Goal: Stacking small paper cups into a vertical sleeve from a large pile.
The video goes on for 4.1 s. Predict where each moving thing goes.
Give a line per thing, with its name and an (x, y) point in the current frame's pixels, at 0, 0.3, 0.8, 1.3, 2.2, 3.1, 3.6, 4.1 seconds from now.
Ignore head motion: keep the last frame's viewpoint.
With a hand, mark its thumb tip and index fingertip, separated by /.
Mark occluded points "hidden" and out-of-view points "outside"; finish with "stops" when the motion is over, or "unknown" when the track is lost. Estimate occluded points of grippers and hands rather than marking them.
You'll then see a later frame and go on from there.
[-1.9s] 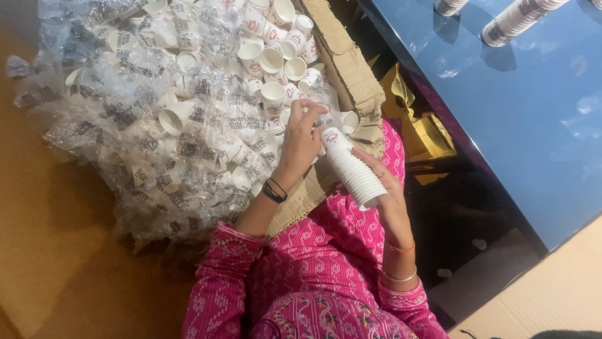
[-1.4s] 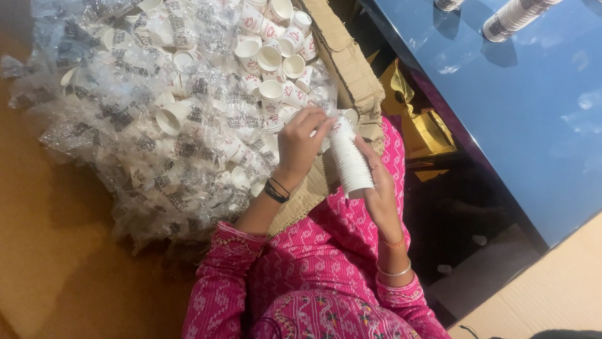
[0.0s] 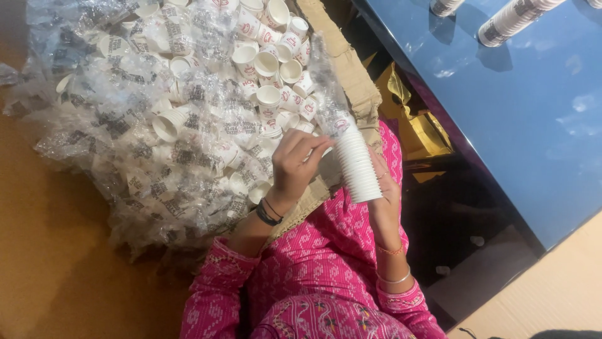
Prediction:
tall stack of paper cups: (356, 160) (350, 167) (345, 166) (345, 162) (352, 152) (349, 149) (364, 148) (512, 26)
clear plastic sleeve: (327, 89) (320, 98) (316, 109) (325, 136) (350, 151) (347, 146) (364, 145) (512, 26)
left hand: (329, 142)/(324, 139) (322, 158)/(319, 155) (321, 158)/(325, 153) (338, 179)/(333, 179) (376, 193)/(371, 170) (358, 181)/(364, 159) (364, 181)/(367, 174) (366, 177)/(364, 158)
right hand: (362, 172)/(364, 147) (359, 176)/(359, 152) (357, 178)/(353, 150) (366, 177)/(370, 161) (381, 181)/(383, 173) (367, 169)/(371, 160) (367, 196)/(380, 143) (466, 49)/(503, 30)

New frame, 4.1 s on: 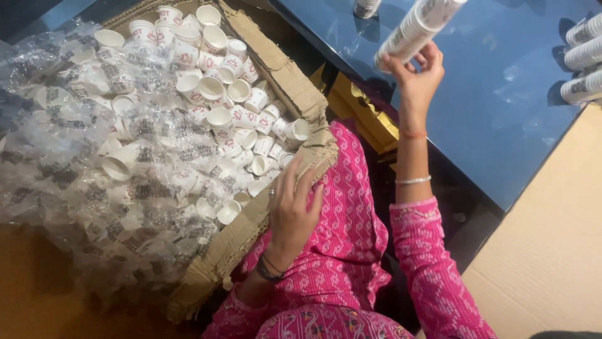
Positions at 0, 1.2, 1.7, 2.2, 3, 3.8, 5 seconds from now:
tall stack of paper cups: (416, 30) (381, 7) stops
clear plastic sleeve: (416, 30) (381, 7) stops
left hand: (319, 186)/(313, 169) (362, 232)/(352, 213) (217, 187)/(184, 150) unknown
right hand: (383, 56)/(412, 35) (326, 130)/(367, 112) (238, 92)/(236, 79) (236, 10)/(227, 8) (220, 65)/(231, 62) (252, 129)/(233, 97) (333, 173)/(345, 145)

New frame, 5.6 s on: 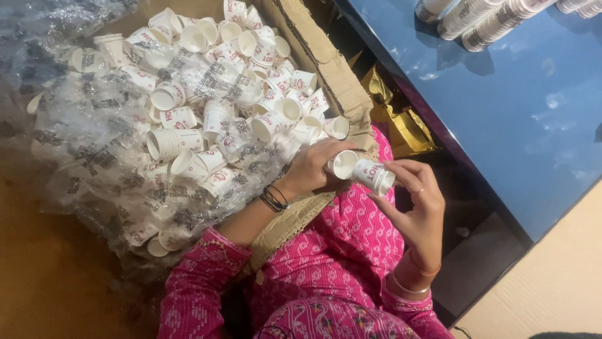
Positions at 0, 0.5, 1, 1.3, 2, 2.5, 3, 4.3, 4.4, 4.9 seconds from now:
stack of nested paper cups: (342, 165) (342, 162) (321, 139) (275, 123) (332, 161) (341, 171) (345, 169) (339, 169) (339, 168) (316, 134)
few nested paper cups: hidden hidden hidden hidden (380, 175) (374, 181) (420, 175) (374, 174) (389, 172) hidden
left hand: (354, 182)/(355, 145) (354, 179)/(353, 134) (339, 154)/(320, 108) (306, 128)/(273, 102) (345, 189)/(350, 144) (347, 190)/(357, 160) (346, 185)/(353, 156) (348, 195)/(362, 150) (348, 192)/(360, 153) (325, 151)/(325, 115)
right hand: (369, 193)/(386, 162) (365, 187)/(386, 154) (343, 159)/(351, 134) (303, 152)/(298, 132) (400, 174)/(399, 163) (390, 180)/(385, 164) (423, 170)/(419, 163) (388, 168)/(389, 156) (399, 167)/(400, 154) (353, 134)/(354, 122)

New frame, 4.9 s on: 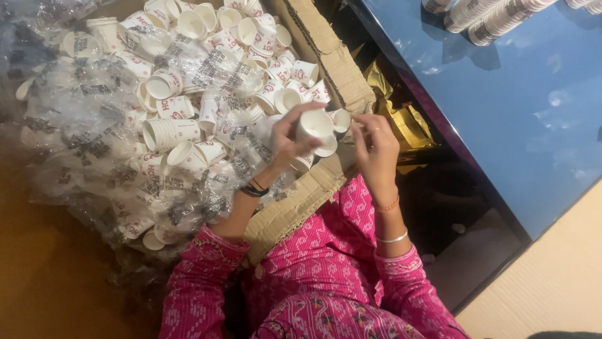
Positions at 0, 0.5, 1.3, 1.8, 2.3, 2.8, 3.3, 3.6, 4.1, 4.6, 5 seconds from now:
stack of nested paper cups: (314, 127) (318, 140) (309, 129) (331, 158) (328, 153) (299, 121) (321, 144) (322, 145) (323, 142) (303, 116) (308, 125)
white paper cup: hidden hidden (351, 131) (358, 165) (353, 159) hidden hidden hidden hidden hidden hidden
white paper cup: hidden hidden hidden hidden hidden hidden (386, 102) (363, 142) (352, 136) hidden hidden
left hand: (324, 145)/(323, 108) (330, 158)/(334, 112) (325, 151)/(314, 110) (345, 175)/(355, 145) (345, 169)/(344, 129) (321, 139)/(305, 103) (333, 163)/(330, 106) (337, 166)/(337, 107) (336, 163)/(341, 119) (324, 132)/(309, 91) (325, 132)/(320, 94)
right hand: (351, 128)/(353, 116) (374, 124)/(372, 110) (365, 131)/(363, 120) (375, 163)/(364, 144) (370, 150)/(373, 142) (309, 94)/(311, 91) (396, 96)/(400, 87) (373, 132)/(369, 122) (362, 125)/(359, 109) (334, 122)/(340, 110) (348, 116)/(354, 105)

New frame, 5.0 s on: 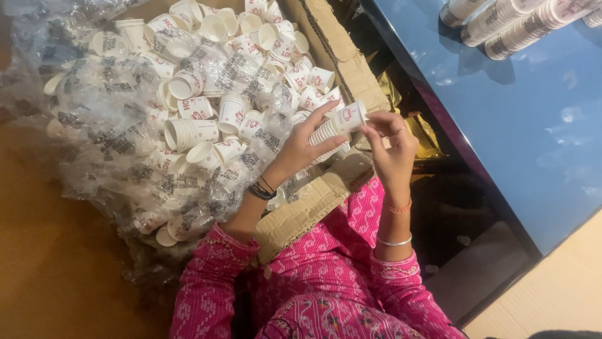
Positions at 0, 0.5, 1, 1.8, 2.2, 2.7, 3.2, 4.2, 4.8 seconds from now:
stack of nested paper cups: (325, 132) (323, 131) (333, 135) (349, 159) (347, 170) (351, 178) (349, 145) (347, 136) (347, 138)
cardboard box of loose cups: (225, 115) (225, 115) (225, 115) (237, 104) (235, 109) (250, 118) (249, 108) (261, 112) (261, 112)
left hand: (342, 140)/(338, 103) (323, 120)/(332, 105) (349, 144)/(347, 106) (364, 155)/(368, 135) (365, 159)/(372, 146) (366, 170)/(376, 150) (355, 142)/(358, 119) (355, 131)/(357, 110) (356, 132)/(358, 111)
right hand: (365, 125)/(372, 115) (331, 155)/(344, 143) (358, 130)/(362, 103) (371, 115)/(396, 86) (368, 120)/(385, 96) (383, 137)/(404, 106) (379, 137)/(406, 100) (422, 229)/(478, 198) (415, 257)/(445, 244)

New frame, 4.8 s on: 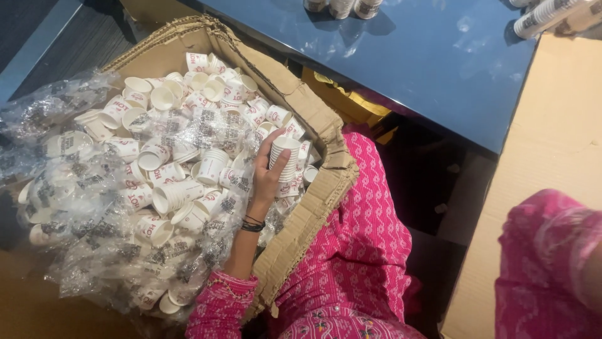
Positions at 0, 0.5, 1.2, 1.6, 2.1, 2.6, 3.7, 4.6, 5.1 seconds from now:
stack of nested paper cups: (283, 161) (282, 160) (281, 163) (276, 159) (277, 165) (282, 168) (281, 178) (265, 175) (286, 190)
white paper cup: hidden hidden hidden hidden hidden hidden hidden (300, 171) (313, 176)
left hand: (288, 152)/(283, 132) (288, 150)/(283, 130) (286, 153)/(282, 132) (274, 148)/(276, 127) (264, 143)/(282, 133) (280, 152)/(293, 137) (284, 170)/(295, 146) (240, 159)/(276, 141) (296, 186)/(307, 167)
right hand: (390, 248)/(412, 224) (415, 278)/(437, 265) (389, 177)/(404, 166) (332, 158)/(334, 149) (303, 185)/(300, 165) (316, 153)/(317, 127) (326, 145)/(323, 138) (301, 160)/(303, 156) (327, 160)/(316, 155)

